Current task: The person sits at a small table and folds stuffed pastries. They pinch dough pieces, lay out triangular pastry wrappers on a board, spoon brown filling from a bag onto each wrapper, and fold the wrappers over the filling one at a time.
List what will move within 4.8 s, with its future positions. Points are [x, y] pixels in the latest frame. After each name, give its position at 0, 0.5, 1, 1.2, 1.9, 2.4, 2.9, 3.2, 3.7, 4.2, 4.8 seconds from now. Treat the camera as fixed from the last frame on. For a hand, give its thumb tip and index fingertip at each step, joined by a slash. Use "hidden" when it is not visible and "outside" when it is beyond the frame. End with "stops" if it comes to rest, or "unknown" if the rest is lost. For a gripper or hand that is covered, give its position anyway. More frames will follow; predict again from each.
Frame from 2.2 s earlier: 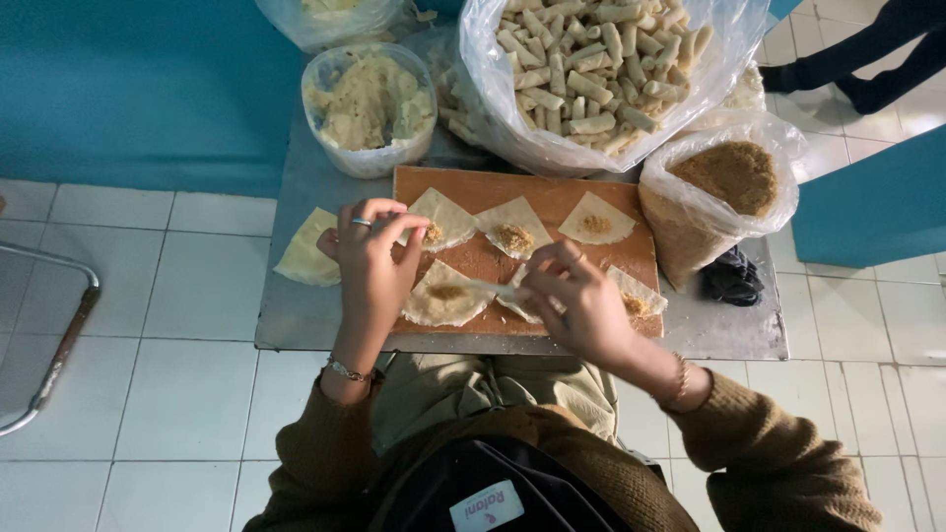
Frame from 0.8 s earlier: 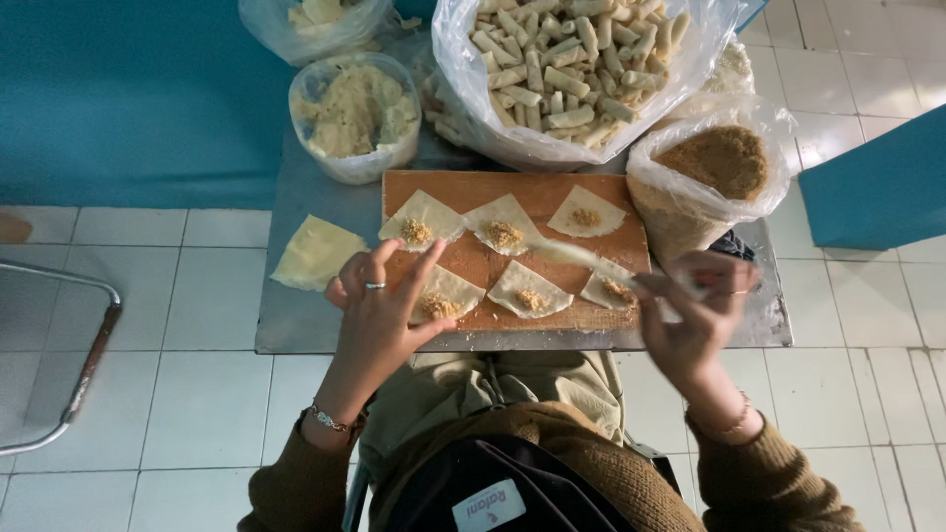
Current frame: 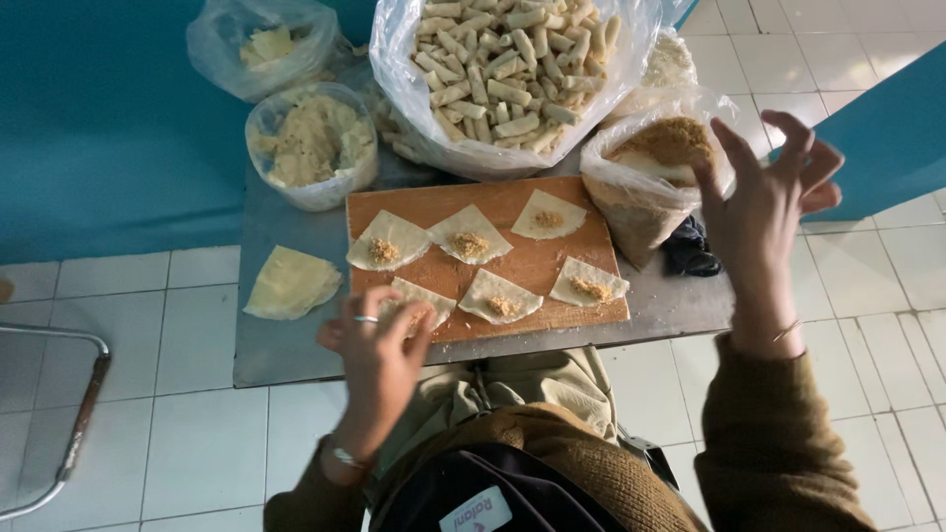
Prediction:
left hand: [439, 320]/[423, 307] [471, 317]/[459, 310] [470, 316]/[458, 294] [459, 320]/[451, 305] [467, 323]/[471, 302] [489, 317]/[492, 283] [495, 323]/[496, 287] [493, 328]/[491, 291] [489, 322]/[487, 313] [492, 309]/[488, 307] [489, 314]/[483, 301]
right hand: [699, 177]/[718, 148] [532, 321]/[540, 300] [520, 321]/[532, 294] [535, 325]/[539, 304] [528, 319]/[537, 305] [512, 317]/[524, 282] [508, 309]/[516, 281] [504, 319]/[506, 288] [509, 333]/[518, 290] [511, 312]/[507, 302] [511, 323]/[503, 304]

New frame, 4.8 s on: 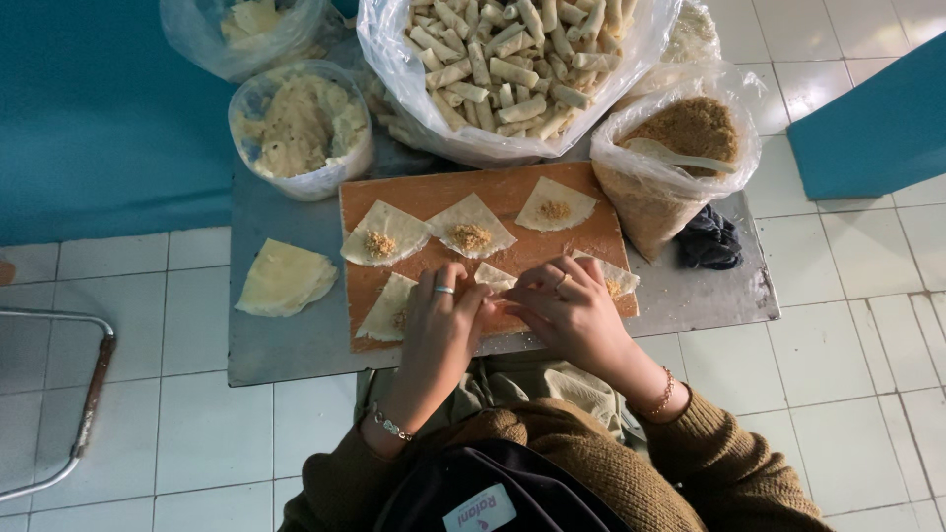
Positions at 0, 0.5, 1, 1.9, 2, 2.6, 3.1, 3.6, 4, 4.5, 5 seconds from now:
pastry wrapper with filling: [495, 287] [488, 277] [492, 276] [488, 261] [488, 261] [484, 259] hidden hidden hidden hidden hidden
left hand: [491, 303]/[485, 289] [487, 296]/[483, 281] [487, 291]/[484, 285] [470, 286]/[470, 268] [473, 282]/[468, 267] [392, 294]/[390, 278] [383, 326]/[365, 322] [403, 311]/[395, 292] [414, 334]/[413, 297] [401, 328]/[417, 303] [411, 310]/[407, 294]
right hand: [513, 313]/[505, 294] [501, 294]/[497, 281] [499, 296]/[503, 285] [513, 288]/[482, 257] [512, 288]/[482, 256] [481, 267]/[475, 250] [454, 300]/[466, 281] [446, 299]/[450, 279] [430, 310]/[422, 274] [432, 339]/[411, 285] [436, 305]/[425, 293]

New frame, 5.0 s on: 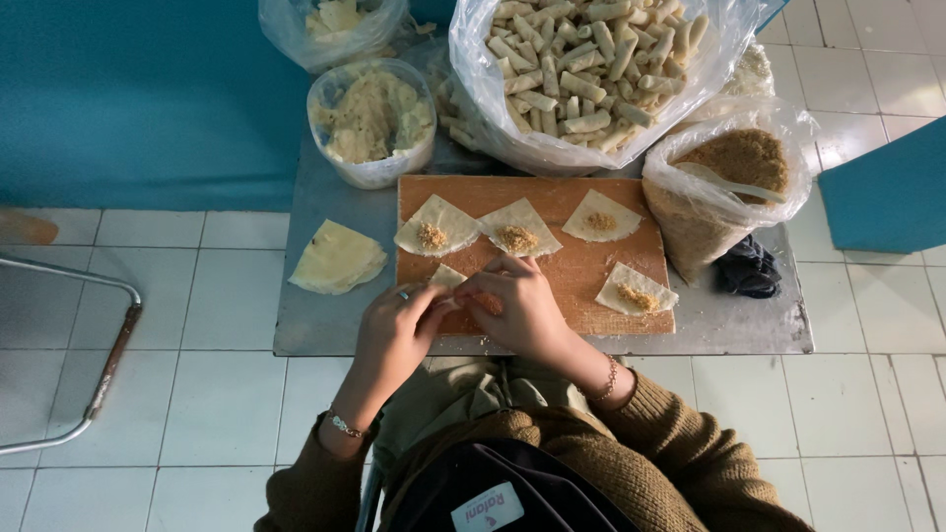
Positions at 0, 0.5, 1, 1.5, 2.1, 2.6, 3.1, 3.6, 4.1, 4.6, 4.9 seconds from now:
pastry wrapper with filling: [448, 285] [446, 287] [443, 284] [443, 283] [443, 274] [427, 265] [444, 281] hidden hidden hidden hidden
left hand: [446, 308]/[445, 291] [441, 311]/[433, 302] [435, 309]/[431, 294] [438, 299]/[433, 291] [434, 292]/[430, 279] [412, 276]/[409, 263] [377, 251]/[372, 239] [402, 238]/[386, 231] [416, 228]/[413, 210] [421, 245]/[430, 210] [424, 251]/[433, 230]
right hand: [469, 306]/[460, 293] [462, 303]/[460, 296] [460, 306]/[450, 289] [455, 307]/[446, 291] [459, 298]/[443, 281] [460, 296]/[437, 256] [435, 288]/[432, 272] [467, 230]/[472, 212] [461, 232]/[464, 214] [445, 234]/[440, 201] [451, 241]/[445, 206]

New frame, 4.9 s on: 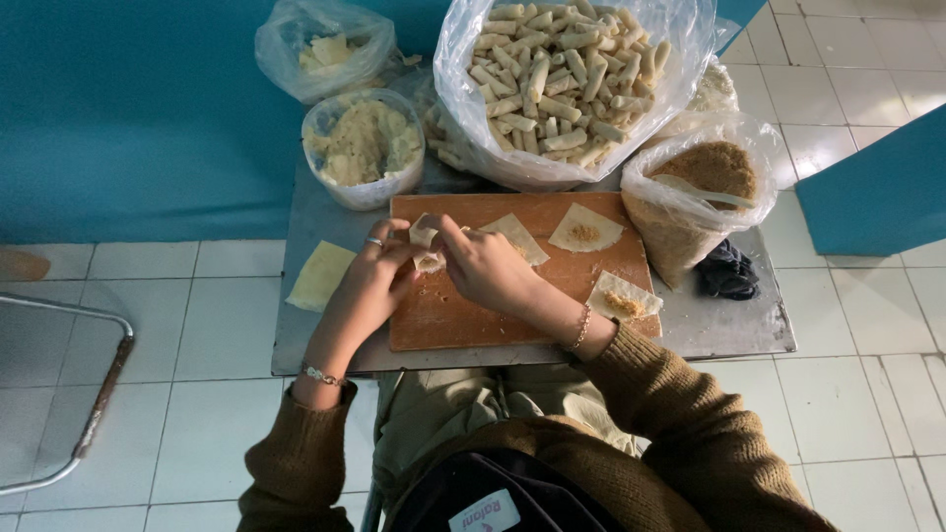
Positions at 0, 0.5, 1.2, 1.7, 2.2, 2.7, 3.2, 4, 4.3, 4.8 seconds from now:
pastry wrapper with filling: [426, 245] [422, 240] [421, 236] [422, 232] [422, 227] [421, 220] [418, 206] [571, 32] hidden hidden
left hand: [418, 270]/[427, 250] [413, 253]/[415, 246] [415, 252]/[411, 241] [413, 244]/[407, 235] [413, 243]/[416, 234] [408, 237]/[410, 226] [398, 239]/[413, 203] [425, 232]/[427, 217] [461, 235]/[446, 224] [466, 239]/[456, 232]
right hand: [444, 259]/[437, 226] [436, 256]/[427, 218] [432, 248]/[424, 239] [425, 250]/[428, 236] [429, 250]/[425, 236] [433, 247]/[429, 226] [436, 234]/[432, 214] [561, 65]/[579, 23] [552, 198]/[557, 202] [521, 266]/[537, 251]

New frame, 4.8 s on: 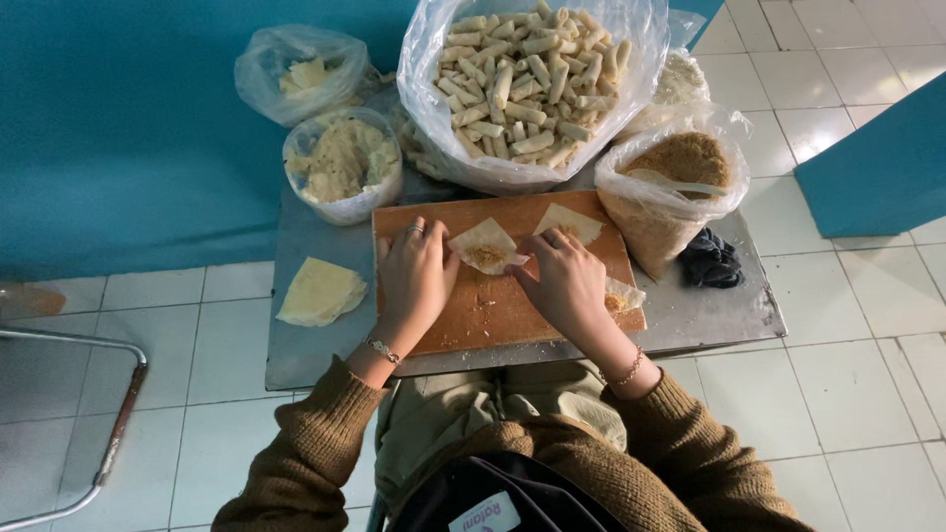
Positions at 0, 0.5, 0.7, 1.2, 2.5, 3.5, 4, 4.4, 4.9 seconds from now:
pastry wrapper with filling: [486, 248] [493, 248] [497, 252] [489, 252] [483, 237] [485, 237] [485, 235] stops
left hand: [454, 247]/[442, 241] [469, 242]/[468, 238] [482, 249]/[489, 234] [472, 277]/[486, 242] [476, 251]/[483, 234] [472, 257]/[472, 240] [476, 248]/[472, 236] [469, 246]/[468, 238] [473, 239]/[468, 227]
right hand: [509, 270]/[523, 254] [508, 253]/[519, 232] [503, 254]/[516, 216] [501, 254]/[491, 213] [485, 257]/[489, 222] [492, 260]/[487, 257] [491, 260]/[488, 249] [489, 252]/[483, 244] [492, 250]/[487, 238]

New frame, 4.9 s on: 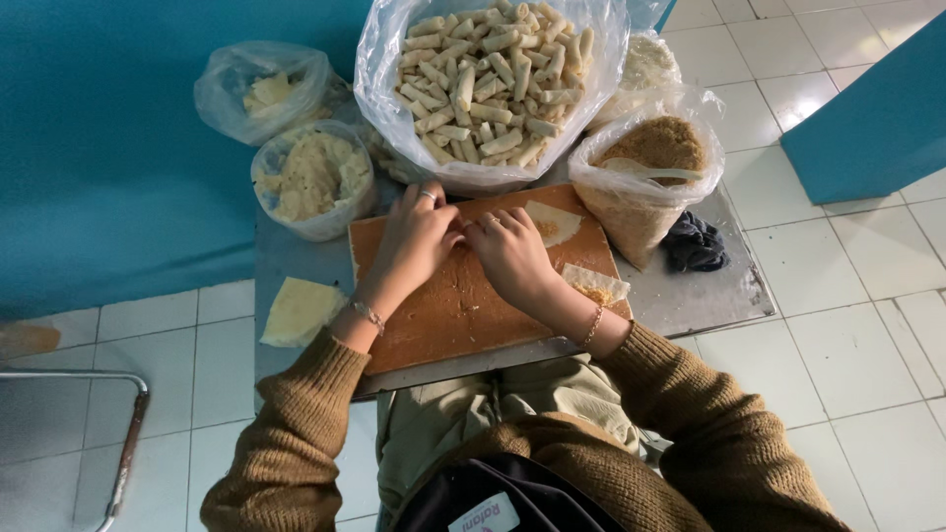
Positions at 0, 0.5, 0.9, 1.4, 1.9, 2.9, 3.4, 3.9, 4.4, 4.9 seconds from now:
pastry wrapper with filling: [464, 226] [463, 227] [461, 217] [465, 210] [466, 259] hidden hidden hidden hidden hidden
left hand: [458, 237]/[453, 225] [455, 234]/[452, 229] [445, 229]/[462, 217] [421, 222]/[434, 199] [407, 250]/[411, 230] [505, 239]/[498, 227] [518, 222]/[522, 203] [532, 222]/[540, 196] [527, 239]/[525, 228] [526, 231]/[519, 224]
right hand: [478, 246]/[473, 235] [485, 254]/[477, 233] [489, 231]/[478, 206] [480, 213]/[471, 197] [476, 256]/[468, 246] [566, 224]/[574, 211] [560, 218]/[566, 206] [554, 223]/[553, 179] [560, 230]/[545, 183] [545, 220]/[534, 192]

